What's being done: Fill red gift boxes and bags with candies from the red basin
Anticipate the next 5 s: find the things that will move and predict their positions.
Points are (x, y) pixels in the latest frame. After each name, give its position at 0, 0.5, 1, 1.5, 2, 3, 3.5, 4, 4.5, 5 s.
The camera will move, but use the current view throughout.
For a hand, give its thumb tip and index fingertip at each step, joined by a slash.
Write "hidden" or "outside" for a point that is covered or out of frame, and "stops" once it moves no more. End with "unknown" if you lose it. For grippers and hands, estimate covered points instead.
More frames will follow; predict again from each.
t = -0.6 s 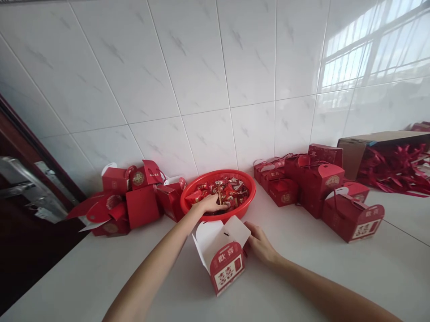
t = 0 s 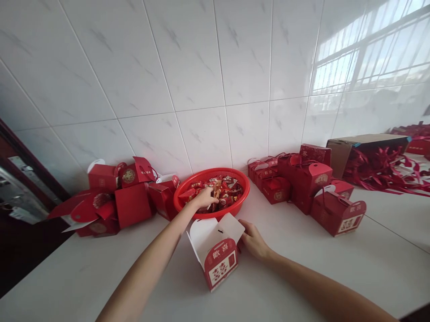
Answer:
gold snack packet with candies: (215, 192) (212, 183) (211, 185) (227, 170) (231, 168) (229, 171) (235, 172) (234, 173) (234, 173) (231, 183)
left hand: (218, 201)/(217, 196) (218, 191)/(216, 187) (216, 183)/(214, 185) (214, 186)/(217, 181) (223, 197)/(223, 195) (213, 178)/(212, 186) (210, 182)/(211, 181) (218, 205)/(223, 198) (224, 195)/(218, 200) (218, 182)/(216, 183)
right hand: (233, 232)/(234, 234) (234, 231)/(234, 234) (226, 190)/(228, 189) (223, 178)/(225, 178) (227, 174)/(229, 175) (226, 179)/(228, 177) (230, 178)/(231, 176) (230, 178)/(231, 175) (229, 178)/(230, 176) (225, 179)/(227, 178)

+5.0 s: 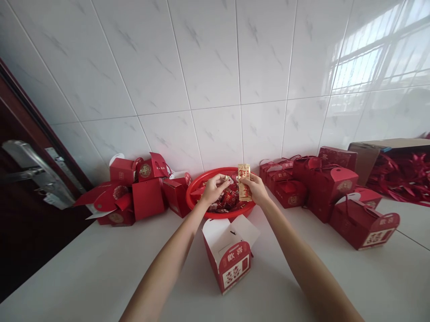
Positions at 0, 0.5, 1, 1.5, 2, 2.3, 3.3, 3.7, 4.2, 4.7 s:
gold snack packet with candies: (245, 182) (249, 178) (249, 178) (251, 174) (250, 174) (234, 194) (211, 219) (209, 254) (216, 255) (218, 260)
left hand: (231, 181)/(229, 182) (229, 193)/(231, 191) (234, 201)/(233, 200) (235, 205)/(238, 205) (227, 206)/(228, 206) (209, 232)/(212, 230) (201, 245)/(211, 232) (203, 247)/(212, 232) stops
right hand: (239, 179)/(240, 178) (244, 174)/(245, 173) (245, 174)/(246, 174) (243, 170)/(244, 171) (239, 172)/(237, 170) (228, 193)/(230, 193) (216, 216)/(225, 221) (213, 227)/(214, 237) (222, 231)/(223, 236) (228, 241)/(221, 239)

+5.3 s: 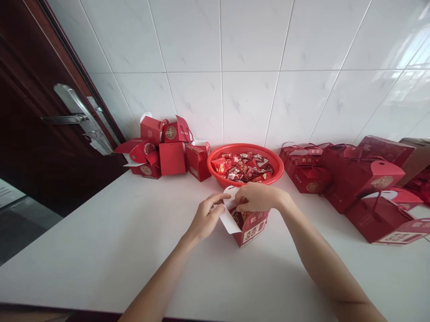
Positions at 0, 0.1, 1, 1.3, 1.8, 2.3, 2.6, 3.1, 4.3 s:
red gift box with white label: (247, 220) (246, 220) (235, 224) (234, 225) (234, 225) (230, 224) (227, 223) (223, 220) (233, 222)
gold snack packet with candies: (242, 216) (229, 221) (229, 221) (229, 221) hidden hidden hidden hidden hidden
left hand: (223, 206)/(231, 198) (223, 205)/(231, 199) (218, 191)/(221, 202) (226, 197)/(231, 195) (231, 204)/(224, 182) (227, 200)/(228, 205) (228, 208)/(228, 203) (225, 205)/(222, 205) (225, 207)/(232, 203)
right hand: (240, 207)/(241, 212) (240, 200)/(238, 203) (241, 225)/(228, 212) (244, 226)/(234, 212) (243, 222)/(243, 208) (232, 212)/(236, 201) (229, 214)/(238, 208) (238, 216)/(252, 201) (230, 197)/(233, 201)

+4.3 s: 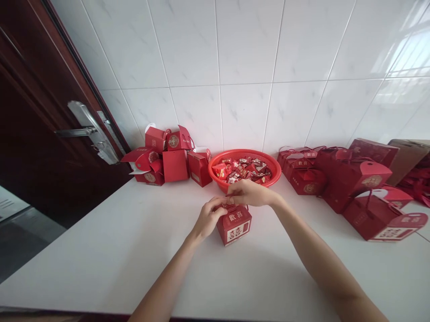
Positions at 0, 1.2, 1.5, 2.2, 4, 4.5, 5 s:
red gift box with white label: (234, 223) (284, 211) (321, 195) (318, 194) (323, 194) stops
red gift box with gold emblem: (139, 160) (139, 160) (139, 160) (139, 160) (165, 178) (232, 211) (230, 212)
left hand: (226, 209)/(233, 205) (248, 219)/(253, 208) (249, 220)/(253, 214) (248, 221)/(253, 217) (173, 158)/(173, 159) (238, 194)/(237, 199) (230, 198)/(225, 200)
right hand: (231, 200)/(234, 203) (278, 202)/(276, 194) (312, 186)/(324, 180) (310, 188)/(317, 179) (248, 240)/(236, 225) (244, 239)/(242, 228) (243, 239)/(243, 232)

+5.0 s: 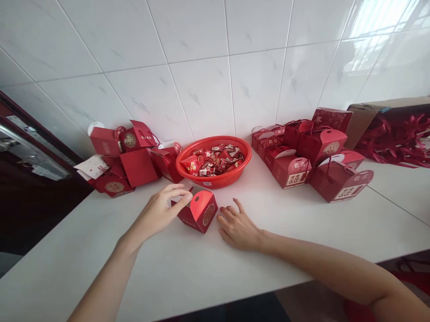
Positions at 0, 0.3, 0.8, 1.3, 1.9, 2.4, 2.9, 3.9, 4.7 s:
red gift box with gold emblem: (196, 208) (200, 213) (198, 218) (203, 218) (205, 216) (204, 213) (206, 211) (207, 214) (207, 214)
left hand: (192, 194)/(192, 196) (195, 198)/(200, 194) (188, 200)/(188, 199) (185, 191)/(191, 192) (187, 211)/(193, 192) (179, 207)/(194, 186) (182, 204)/(195, 184) (175, 194)/(181, 194) (209, 161)/(208, 152)
right hand: (219, 230)/(219, 222) (219, 206)/(212, 198) (198, 203)/(199, 206) (211, 224)/(201, 202) (214, 230)/(204, 191) (210, 233)/(206, 186) (211, 221)/(208, 181) unknown

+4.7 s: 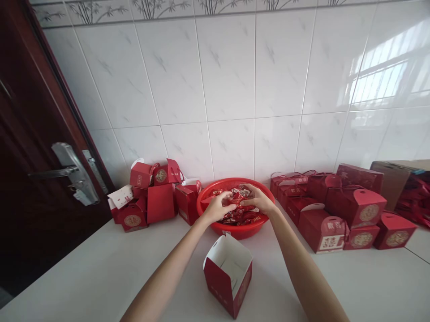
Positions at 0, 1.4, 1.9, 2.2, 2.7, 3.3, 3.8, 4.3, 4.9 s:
handful of red wrapped candies: (243, 196) (240, 197) (256, 190) (255, 191) (255, 196) (248, 192) (250, 192) (250, 193) (249, 200)
left hand: (234, 205)/(233, 195) (235, 200)/(235, 199) (240, 213)/(244, 207) (238, 215)/(242, 216) (241, 215)/(244, 216) (241, 197)/(244, 196) (240, 208)/(239, 204) (242, 195)/(242, 193) (226, 220)/(227, 210)
right hand: (240, 204)/(238, 186) (239, 197)/(241, 193) (254, 185)/(257, 187) (253, 185)/(255, 186) (251, 186)/(254, 187) (243, 193)/(247, 192) (244, 188)/(249, 189) (249, 183)/(248, 186) (247, 188)/(249, 189)

